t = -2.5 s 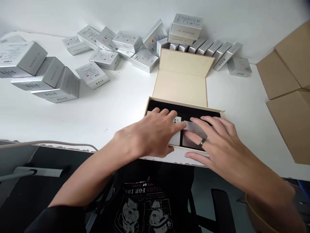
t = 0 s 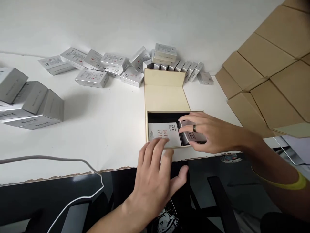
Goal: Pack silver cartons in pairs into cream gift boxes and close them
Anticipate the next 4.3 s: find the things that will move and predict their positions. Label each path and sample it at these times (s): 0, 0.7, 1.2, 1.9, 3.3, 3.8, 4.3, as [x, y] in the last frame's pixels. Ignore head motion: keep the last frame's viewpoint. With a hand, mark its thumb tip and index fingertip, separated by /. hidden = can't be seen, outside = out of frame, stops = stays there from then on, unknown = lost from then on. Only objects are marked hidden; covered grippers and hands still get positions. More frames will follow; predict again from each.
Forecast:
cream gift box with hinged lid: [172, 126] [175, 126] [179, 127] [179, 126] [178, 128] [178, 127] [181, 128]
silver carton: [191, 132] [196, 133] [204, 131] [198, 126] [194, 134] [194, 135] [201, 136]
left hand: [180, 161]/[173, 153] [181, 148]/[176, 126] [182, 148]/[175, 126] [182, 147]/[175, 125] [187, 150]/[178, 133] [182, 150]/[178, 134] [155, 145]/[152, 140]
right hand: [193, 140]/[181, 131] [193, 142]/[178, 125] [207, 133]/[193, 123] [207, 151]/[198, 119] [187, 148]/[187, 140] [194, 153]/[189, 140] unknown

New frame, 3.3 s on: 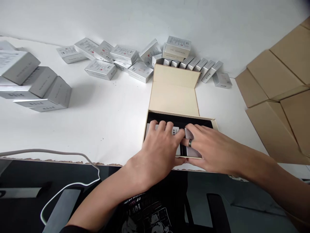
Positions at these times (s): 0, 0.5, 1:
silver carton: [196, 142] [196, 145] [202, 149]
left hand: [185, 159]/[178, 138] [179, 158]/[179, 140] [146, 149]/[143, 142]
right hand: [186, 157]/[188, 148] [192, 166]/[190, 149] unknown

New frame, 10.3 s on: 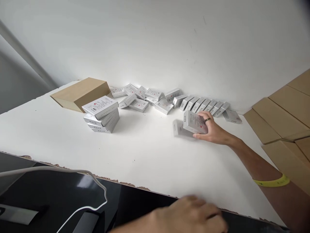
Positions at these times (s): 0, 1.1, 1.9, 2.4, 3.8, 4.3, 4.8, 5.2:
silver carton: [195, 122] [186, 138] [189, 138] [179, 134] [175, 124] [175, 127] stops
silver carton: [164, 106] [164, 106] [164, 106] [164, 106] [164, 106] [163, 107] [169, 103] [173, 118]
right hand: [193, 134]/[196, 115] [180, 144]/[190, 136] [189, 150]/[181, 132] [182, 145]/[179, 135] [181, 132]/[165, 129] [162, 109]/[162, 99] [165, 110]/[164, 98] [177, 122]/[177, 122]

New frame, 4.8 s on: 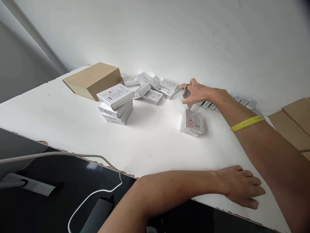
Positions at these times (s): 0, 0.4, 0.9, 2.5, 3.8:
silver carton: [186, 96] [193, 113] [202, 132] [203, 115] [164, 107]
silver carton: [263, 117] [263, 117] [263, 117] [263, 117] [277, 118]
right hand: [183, 103]/[182, 89] [199, 117]/[197, 117] [201, 140]/[199, 135] [199, 133]/[189, 107] [258, 120]/[292, 109]

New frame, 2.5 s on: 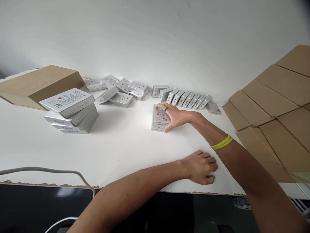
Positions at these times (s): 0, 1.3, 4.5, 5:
silver carton: [161, 115] [117, 112] stops
silver carton: [213, 108] [222, 109] [115, 98] [115, 98]
left hand: [215, 180]/[211, 171] [216, 179]/[214, 172] [213, 171]/[213, 167] [198, 161]/[180, 146]
right hand: [166, 131]/[156, 109] [212, 113]/[230, 102] unknown

